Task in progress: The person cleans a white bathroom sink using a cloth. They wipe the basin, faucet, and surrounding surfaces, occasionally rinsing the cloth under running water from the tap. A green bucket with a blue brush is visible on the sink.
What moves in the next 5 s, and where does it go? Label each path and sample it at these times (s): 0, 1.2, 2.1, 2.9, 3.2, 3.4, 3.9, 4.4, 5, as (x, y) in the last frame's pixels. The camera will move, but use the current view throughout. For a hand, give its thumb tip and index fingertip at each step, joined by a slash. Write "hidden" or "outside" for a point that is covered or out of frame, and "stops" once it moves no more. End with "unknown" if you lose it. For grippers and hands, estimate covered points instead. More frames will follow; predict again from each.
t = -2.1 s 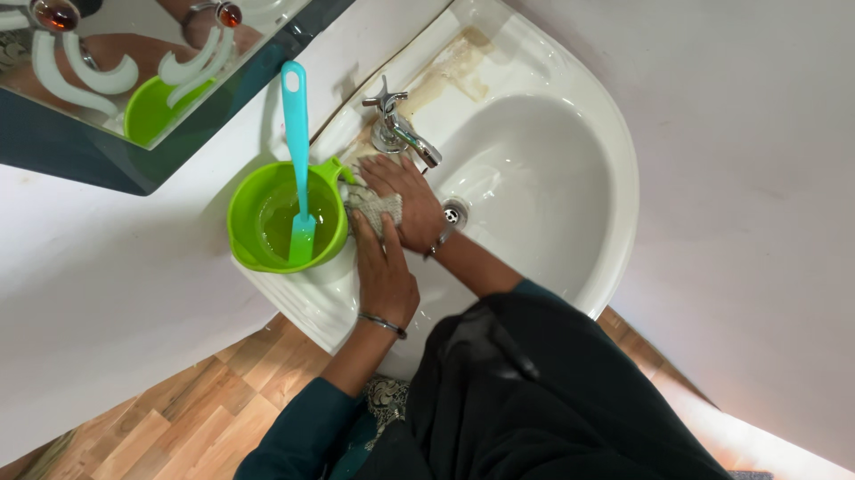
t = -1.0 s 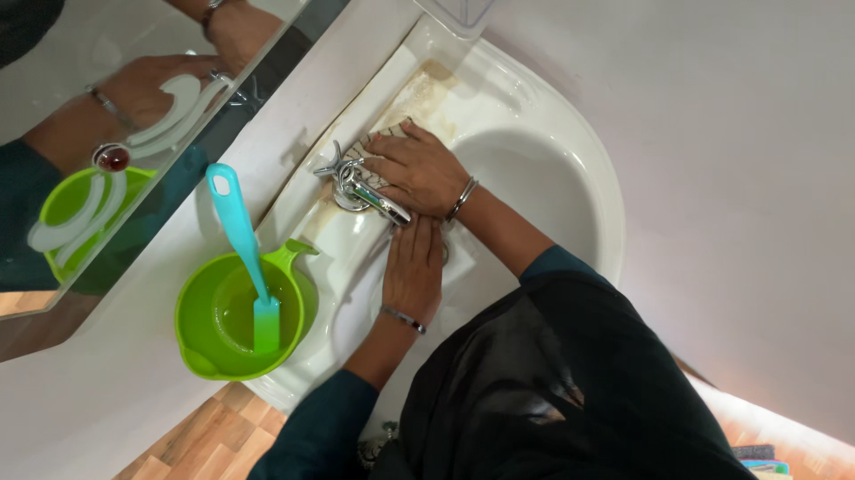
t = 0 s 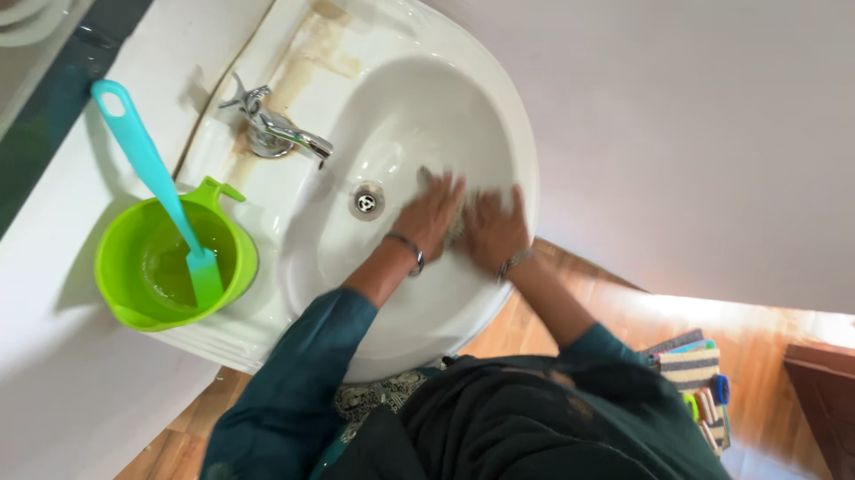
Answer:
beige striped cloth: (461, 220) (409, 232) (396, 86) (398, 305) (430, 177) (422, 98) (477, 241) (481, 249) (453, 21)
left hand: (435, 226)/(459, 178) (404, 277)/(395, 240) (380, 142)/(387, 105) (410, 354)/(398, 320) (432, 248)/(423, 218) (440, 167)/(429, 137) (455, 305)/(464, 267) (487, 312)/(477, 261) (465, 62)/(452, 19)
right hand: (459, 240)/(468, 204) (404, 281)/(407, 239) (421, 100)/(406, 84) (405, 327)/(379, 302) (438, 210)/(409, 184) (436, 124)/(404, 101) (467, 276)/(475, 229) (480, 278)/(487, 240) (469, 36)/outside

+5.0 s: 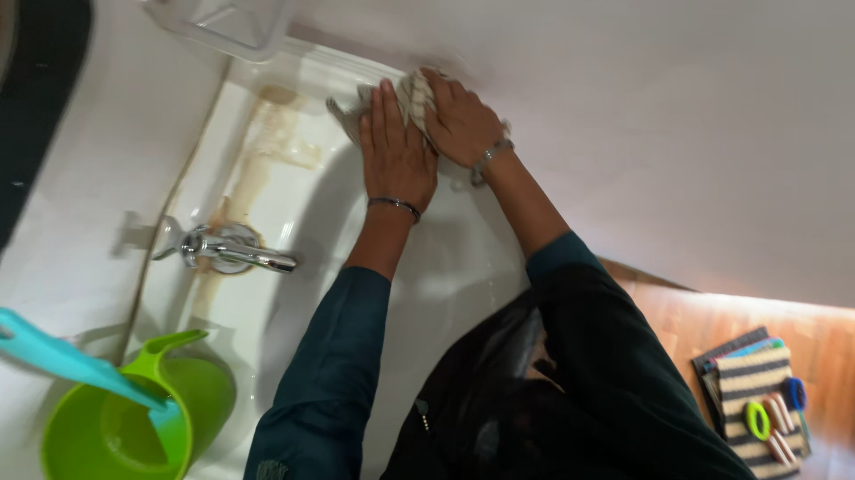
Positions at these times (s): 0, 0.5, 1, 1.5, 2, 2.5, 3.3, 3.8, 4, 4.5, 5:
beige striped cloth: (407, 101) (309, 57) (311, 69) (454, 155) (485, 328) (369, 418) (186, 421) (379, 436) (383, 458) (327, 339) (356, 191)
left hand: (428, 142)/(406, 101) (317, 136)/(281, 104) (356, 119)/(317, 80) (475, 208)/(459, 161) (470, 394)/(475, 339) outside/(350, 474) (170, 461)/(174, 453) outside outside/(371, 456) (325, 373)/(308, 346) (337, 236)/(351, 204)
right hand: (428, 114)/(429, 72) (259, 106)/(234, 46) (322, 74)/(331, 50) (462, 148)/(473, 115) (478, 340)/(512, 302) (376, 443)/(387, 400) (208, 464)/(191, 440) (396, 444)/(390, 422) outside/(396, 438) (338, 382)/(344, 358) (384, 207)/(366, 175)

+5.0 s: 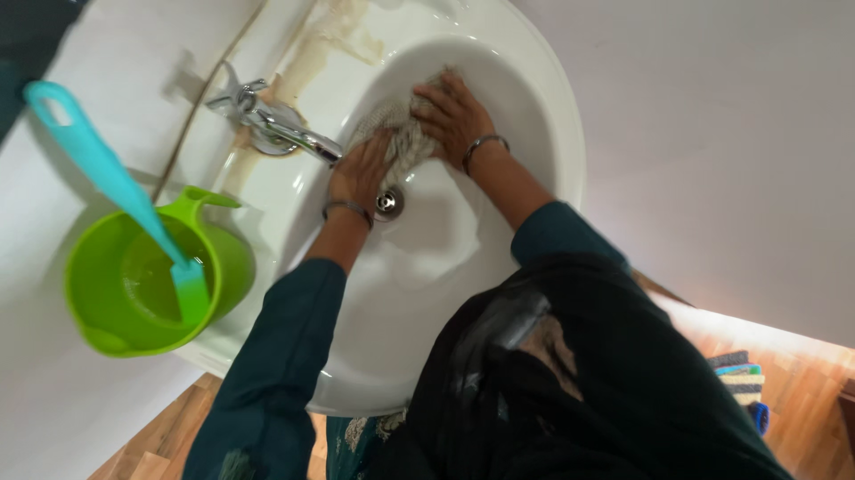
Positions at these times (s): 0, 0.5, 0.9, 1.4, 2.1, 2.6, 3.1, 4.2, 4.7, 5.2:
beige striped cloth: (403, 136) (434, 164) (394, 300) (485, 301) (478, 2) outside outside (521, 119) (484, 311) (357, 359)
left hand: (372, 178)/(395, 148) (423, 207)/(427, 171) (386, 330)/(380, 313) (470, 359)/(481, 304) (515, 49)/(507, 13) (392, 19)/outside (371, 68)/(343, 42) (518, 170)/(535, 136) (455, 363)/(482, 338) (335, 427)/(354, 388)
right hand: (428, 160)/(417, 121) (450, 219)/(459, 164) (386, 353)/(413, 334) (482, 333)/(492, 299) (516, 42)/(515, 42) outside (360, 33)/outside (536, 160)/(543, 140) (463, 334)/(478, 307) (348, 392)/(351, 376)

